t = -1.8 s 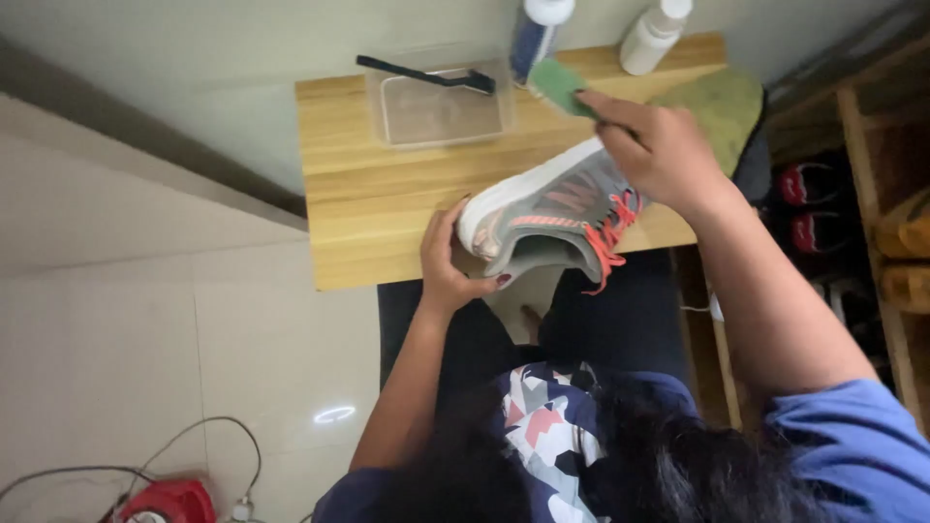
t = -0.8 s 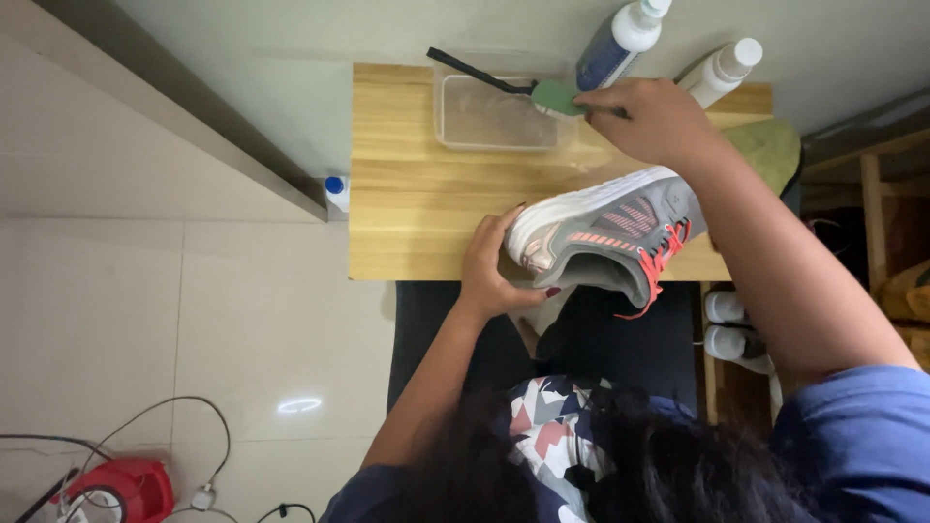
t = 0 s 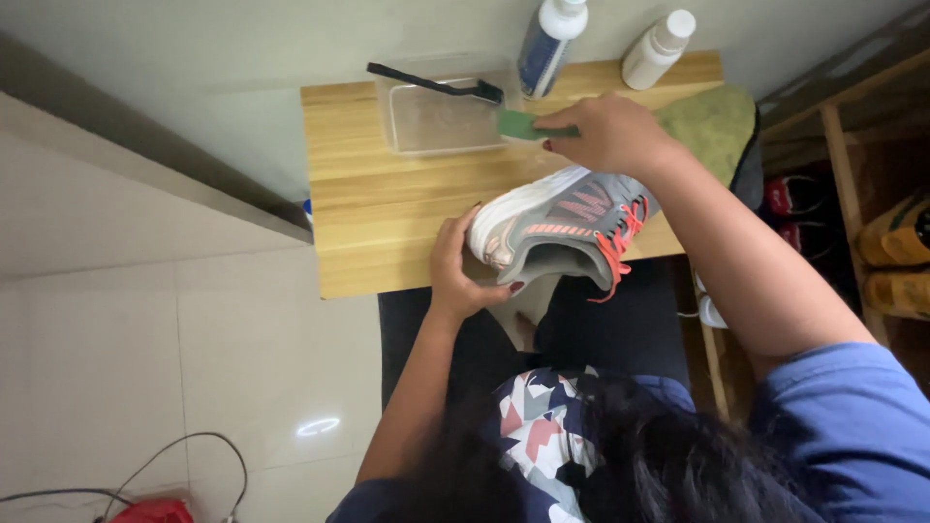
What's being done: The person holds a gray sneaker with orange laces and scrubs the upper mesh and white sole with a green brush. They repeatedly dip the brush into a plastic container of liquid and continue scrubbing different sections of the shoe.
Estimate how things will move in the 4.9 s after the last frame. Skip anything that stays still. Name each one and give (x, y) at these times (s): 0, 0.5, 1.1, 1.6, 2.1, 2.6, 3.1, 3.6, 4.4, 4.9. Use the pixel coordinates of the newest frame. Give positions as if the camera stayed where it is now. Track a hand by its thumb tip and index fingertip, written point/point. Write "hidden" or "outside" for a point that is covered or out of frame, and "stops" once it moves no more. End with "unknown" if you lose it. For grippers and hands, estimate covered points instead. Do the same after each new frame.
gray sneaker with orange laces: (564, 224) (569, 218) (580, 208) stops
green scrub brush: (526, 126) (566, 116) (640, 214) (644, 212) (646, 207) (649, 198) (659, 178) (651, 173) (663, 170) (692, 178)
right hand: (547, 141)/(535, 126) (593, 148)/(578, 122) (650, 252)/(651, 231) (650, 250)/(648, 228) (654, 242)/(651, 222) (659, 235)/(658, 213) (672, 220)/(668, 201) (665, 215)/(659, 198) (677, 213)/(671, 191) (691, 215)/(696, 195)

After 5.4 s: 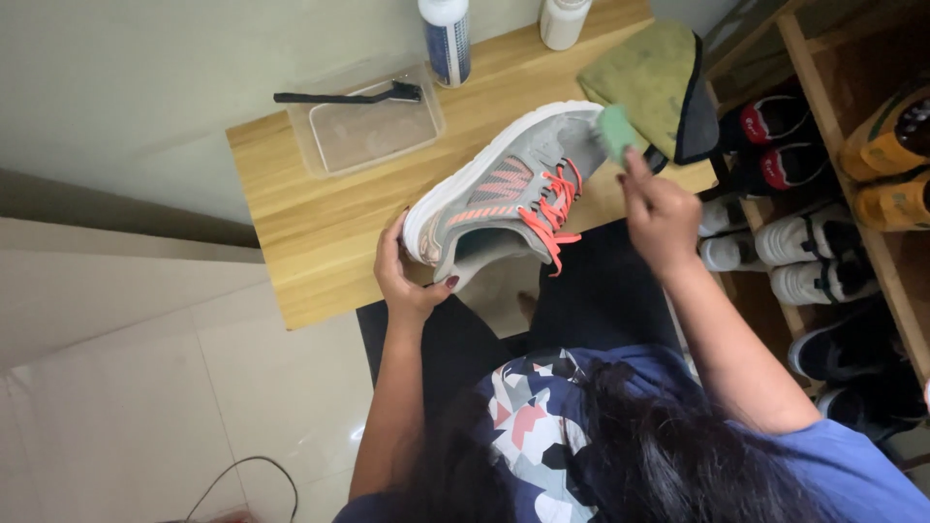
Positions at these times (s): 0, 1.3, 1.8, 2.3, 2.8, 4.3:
green scrub brush: (619, 138) (609, 135) (597, 141) (593, 145) (578, 154) (619, 123)
right hand: (628, 179)/(630, 159) (622, 176)/(622, 152) (613, 180)/(611, 159) (612, 183)/(609, 161) (595, 192)/(590, 181) (626, 160)/(623, 138)

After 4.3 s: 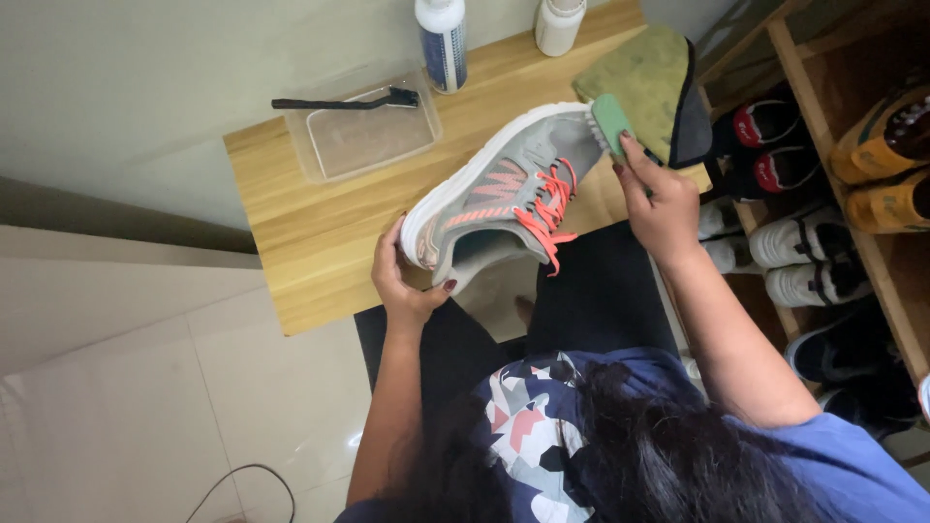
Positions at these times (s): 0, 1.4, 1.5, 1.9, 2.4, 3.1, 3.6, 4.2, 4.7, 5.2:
green scrub brush: (613, 128) (608, 133) (616, 129) (619, 128) (617, 128) (594, 145) (600, 132) (614, 132) stops
left hand: (462, 278)/(405, 214) (459, 274)/(405, 213) (454, 269)/(402, 210) (441, 252)/(400, 207) (445, 254)/(403, 207) (446, 255)/(404, 209) (445, 253)/(402, 209) stops
right hand: (621, 164)/(618, 143) (618, 173)/(619, 148) (628, 167)/(626, 137) (629, 174)/(630, 144) (631, 170)/(631, 144) (614, 184)/(607, 178) (613, 175)/(612, 147) (622, 161)/(625, 132) (613, 172)/(615, 143) (617, 168)/(618, 137)

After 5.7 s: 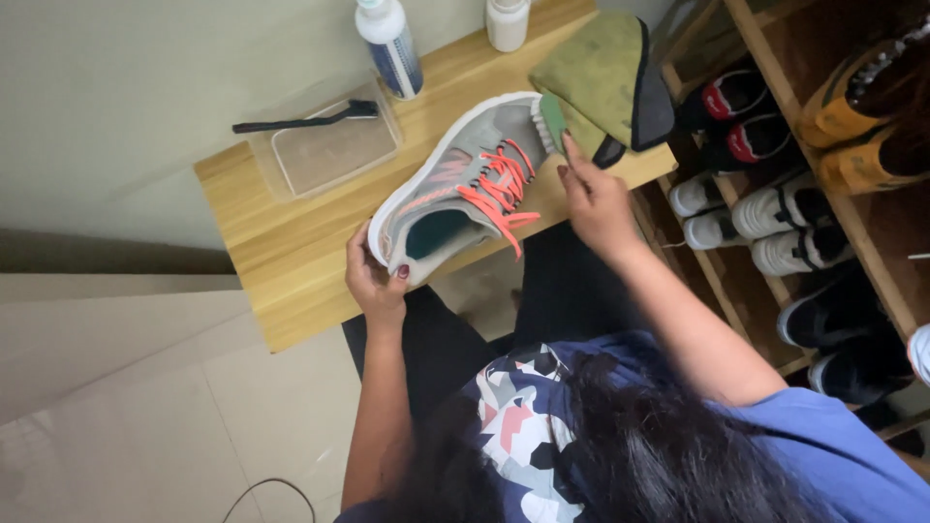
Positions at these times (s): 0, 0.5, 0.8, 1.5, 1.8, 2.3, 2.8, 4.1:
green scrub brush: (551, 126) (577, 118) (573, 123) (549, 130) (535, 143) (561, 138) (583, 127) (582, 132)
left hand: (411, 264)/(369, 220) (412, 269)/(371, 221) (407, 269)/(372, 223) (410, 277)/(374, 226) (412, 269)/(372, 224) (402, 251)/(376, 220) (395, 241)/(382, 223) (382, 227)/(388, 232)
right hand: (562, 170)/(559, 136) (582, 155)/(586, 121) (575, 160)/(581, 130) (563, 182)/(564, 139) (556, 184)/(546, 172) (584, 176)/(577, 154) (604, 171)/(598, 140) (604, 167)/(596, 137)

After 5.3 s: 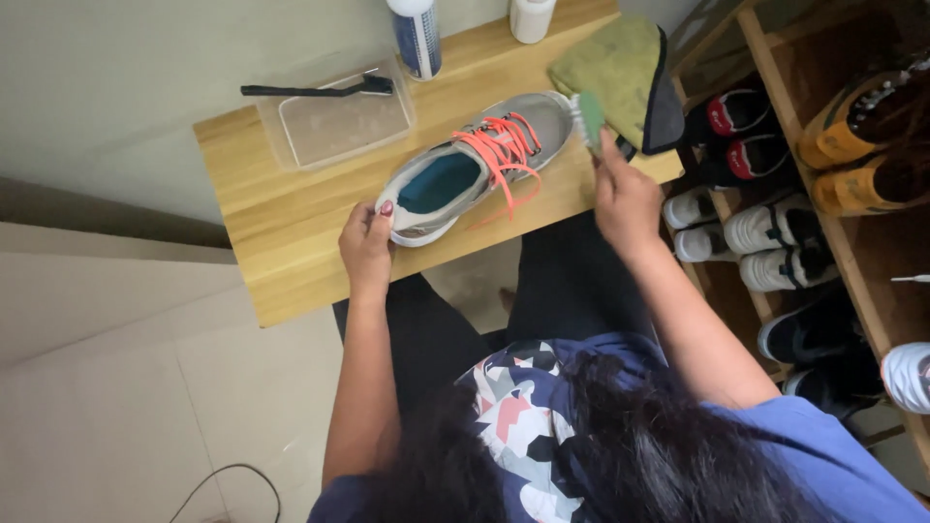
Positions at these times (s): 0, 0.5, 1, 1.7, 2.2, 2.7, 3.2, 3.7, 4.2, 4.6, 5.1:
gray sneaker with orange laces: (474, 166) (476, 166) (477, 169) (481, 168) (483, 175) (477, 167) (500, 148) (492, 147) (487, 139) (498, 145) (489, 140)
green scrub brush: (589, 122) (592, 134) (565, 138) (544, 136) (518, 182) (495, 193) (539, 180) (548, 170) (531, 170) (521, 182) (525, 173)
left hand: (385, 203)/(389, 209) (385, 202)/(388, 208) (390, 208)/(393, 213) (450, 260)/(384, 210) (457, 266)/(389, 209) (459, 258)/(386, 211) (528, 251)/(435, 221) (524, 249)/(432, 211) (512, 246)/(426, 213) (524, 259)/(439, 211) (510, 250)/(430, 211)
right hand: (604, 167)/(599, 135) (608, 175)/(601, 146) (584, 179)/(576, 147) (573, 184)/(562, 178) (548, 206)/(536, 210) (540, 227)/(524, 210) (569, 224)/(555, 212) (563, 213)/(555, 197) (550, 216)/(541, 203) (544, 227)/(532, 201) (551, 225)/(536, 202)

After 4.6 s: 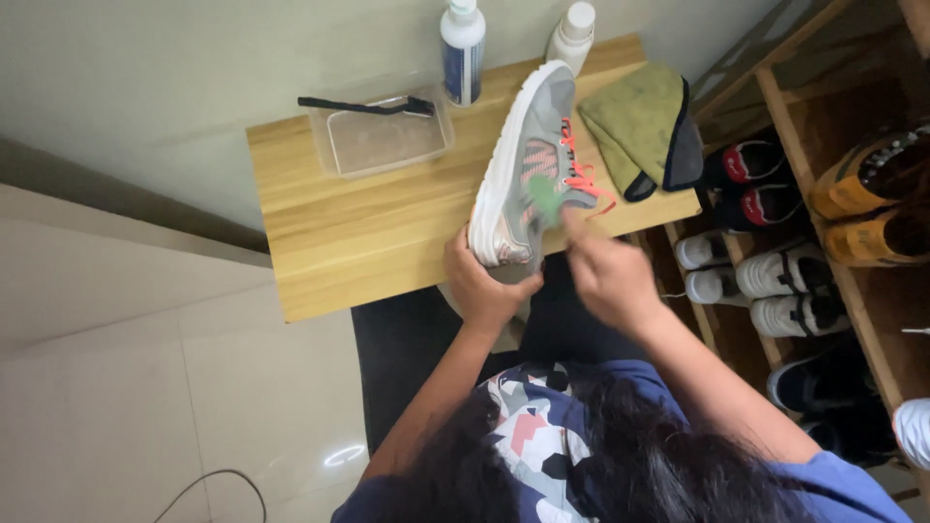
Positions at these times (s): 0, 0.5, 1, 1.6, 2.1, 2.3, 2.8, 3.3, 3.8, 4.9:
gray sneaker with orange laces: (527, 167) (518, 162) (519, 160) (521, 161) (516, 160) (514, 159) (515, 158) (513, 154) (513, 172) (520, 180)
green scrub brush: (546, 202) (551, 195) (550, 192) (537, 205) (546, 189) (547, 193) (524, 201) (512, 214) (571, 203) (665, 193)
left hand: (543, 276)/(466, 224) (530, 266)/(457, 224) (529, 267)/(455, 223) (528, 265)/(455, 221) (520, 260)/(452, 219) (518, 262)/(453, 220) (515, 260)/(452, 221) (512, 254)/(452, 219) (464, 218)/(444, 215) (489, 236)/(486, 222)
right hand: (565, 246)/(556, 221) (572, 245)/(559, 223) (569, 240)/(559, 214) (566, 250)/(551, 228) (567, 234)/(555, 212) (564, 240)/(551, 228) (547, 244)/(539, 231) (539, 256)/(528, 240) (581, 250)/(584, 218) (660, 239)/(678, 209)

